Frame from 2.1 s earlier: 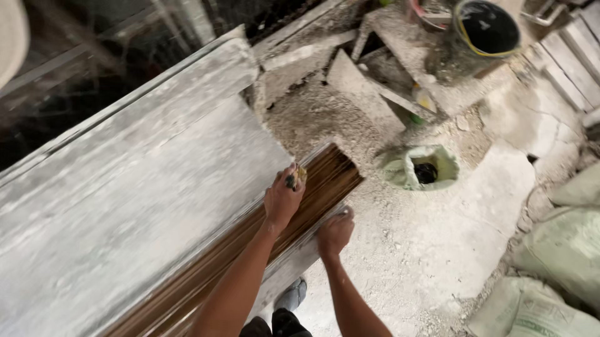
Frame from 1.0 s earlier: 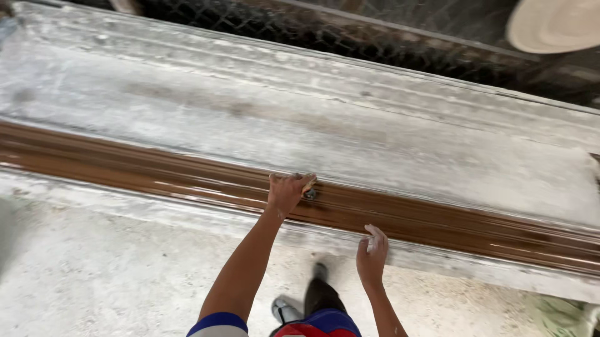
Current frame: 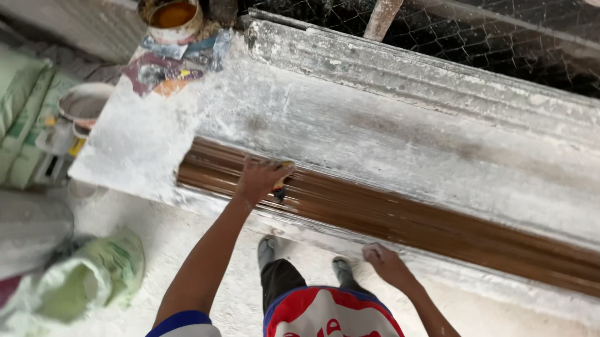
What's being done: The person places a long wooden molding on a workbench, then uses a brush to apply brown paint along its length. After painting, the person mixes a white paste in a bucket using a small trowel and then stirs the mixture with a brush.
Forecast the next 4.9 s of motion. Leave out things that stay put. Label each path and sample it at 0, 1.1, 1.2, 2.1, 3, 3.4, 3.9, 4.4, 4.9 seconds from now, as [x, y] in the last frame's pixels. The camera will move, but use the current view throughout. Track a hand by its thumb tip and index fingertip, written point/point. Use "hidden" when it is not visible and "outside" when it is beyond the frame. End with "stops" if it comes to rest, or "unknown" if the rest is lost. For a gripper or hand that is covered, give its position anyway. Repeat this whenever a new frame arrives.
wide paintbrush with black-tipped handle: [280, 183] [257, 141] [297, 150] [546, 208] outside outside outside outside [579, 236]
left hand: [272, 177]/[292, 163] [267, 148]/[265, 143] [303, 156]/[302, 150] [559, 217]/[547, 208] outside outside outside outside [582, 241]/[574, 225]
right hand: [367, 252]/[366, 254] [350, 229]/[365, 238] [353, 227]/[365, 233] [574, 326]/[564, 319] outside outside outside outside outside

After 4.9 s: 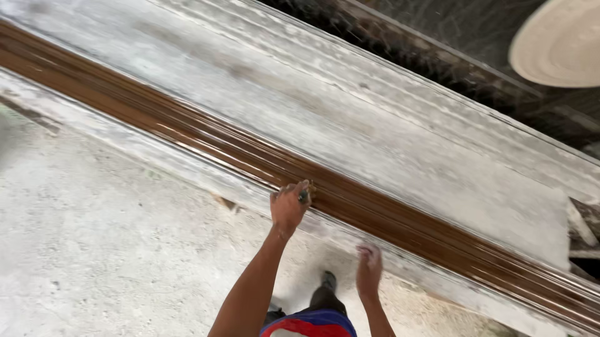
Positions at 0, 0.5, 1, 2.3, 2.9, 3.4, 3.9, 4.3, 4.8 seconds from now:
wide paintbrush with black-tipped handle: [307, 193] [178, 150] [51, 94] [162, 108] [333, 175] [435, 225] [516, 275] outside [509, 277]
left hand: [308, 198]/[306, 182] [182, 156]/[172, 140] [56, 91]/[46, 82] [161, 113]/[161, 109] [338, 186]/[342, 174] [441, 239]/[441, 224] [525, 289]/[521, 271] outside [522, 283]/[518, 272]
right hand: [364, 252]/[362, 246] [244, 215]/[242, 215] [139, 164]/[143, 167] [193, 223]/[198, 221] [329, 299]/[331, 291] outside outside outside outside

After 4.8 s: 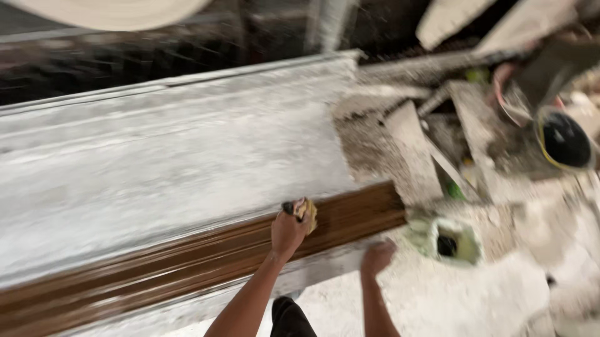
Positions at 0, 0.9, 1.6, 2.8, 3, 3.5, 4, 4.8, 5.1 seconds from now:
wide paintbrush with black-tipped handle: [301, 212] outside outside outside outside outside outside stops
left hand: [310, 209]/[306, 199] outside outside outside outside outside outside outside outside
right hand: [389, 237]/[391, 235] [142, 329]/[139, 319] outside outside outside outside outside outside outside

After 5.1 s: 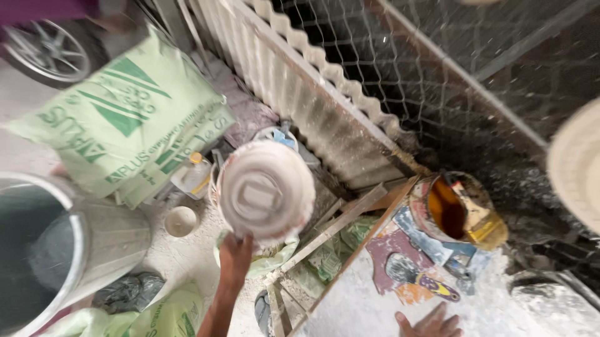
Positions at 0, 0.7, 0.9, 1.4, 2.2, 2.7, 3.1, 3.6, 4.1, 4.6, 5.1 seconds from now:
plaster-coated brown mixing bucket: [265, 192] outside outside outside stops
small black rectangular plastic scoop: [259, 195] [337, 299] [338, 305] [356, 328] [338, 309] [344, 314] [344, 317] [351, 304] [361, 301] [359, 304] [361, 308]
left hand: [250, 234]/[250, 243] outside outside outside outside outside outside outside outside outside outside
right hand: [406, 293]/[434, 284] outside outside outside outside outside outside outside outside outside outside

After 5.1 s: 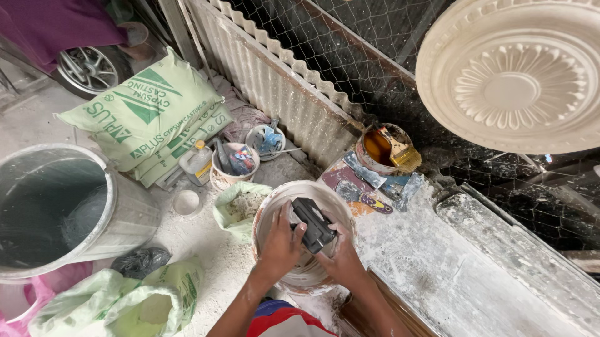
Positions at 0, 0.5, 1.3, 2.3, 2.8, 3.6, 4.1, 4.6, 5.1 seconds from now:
plaster-coated brown mixing bucket: [305, 237] [305, 237] [305, 237] [305, 237] [305, 237] [324, 247] [445, 269] [394, 288] [355, 239]
small black rectangular plastic scoop: [312, 225] [315, 225] [308, 222] [308, 223] [298, 216] [268, 207] [289, 188] [381, 182] [381, 182]
left hand: [305, 224]/[289, 199] [294, 221]/[275, 196] [295, 223]/[287, 199] [304, 218]/[299, 199] [299, 222]/[277, 196] [266, 205]/[259, 192] [295, 187]/[287, 184] [365, 171]/[368, 181] [317, 186]/[335, 191]
right hand: [314, 250]/[329, 222] [316, 253]/[326, 236] [323, 229]/[316, 215] [320, 229]/[325, 218] [296, 243]/[321, 209] [354, 273]/[356, 267] [456, 307]/[466, 293] [426, 331]/[427, 320] [405, 261]/[384, 245]

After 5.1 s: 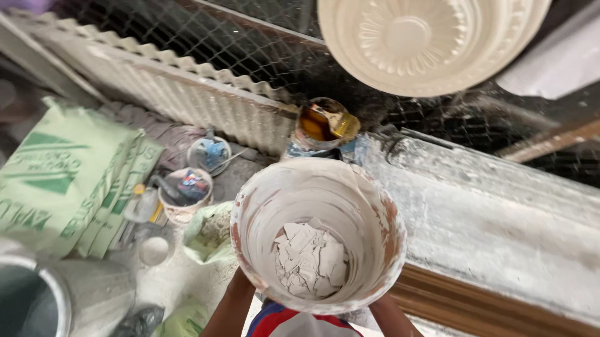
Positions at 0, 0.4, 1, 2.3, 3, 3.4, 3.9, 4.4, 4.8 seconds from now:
plaster-coated brown mixing bucket: [318, 235] [297, 279] [255, 266] [265, 259] [259, 259] [274, 259] [275, 253] [281, 253] [285, 261]
left hand: [254, 211]/[276, 205] [246, 277]/[268, 263] [189, 249]/[211, 240] [252, 230]/[252, 212] [226, 208]/[229, 205] [260, 234]/[251, 208] [234, 230]/[234, 212] [228, 223]/[234, 222] [246, 234]/[244, 223]
right hand: [365, 243]/[343, 234] [332, 244]/[303, 240] [300, 243]/[295, 228] [304, 214]/[312, 206] [300, 250]/[311, 230] [311, 230]/[316, 207] [317, 222]/[318, 209] [321, 257]/[325, 240] [328, 262]/[339, 243]

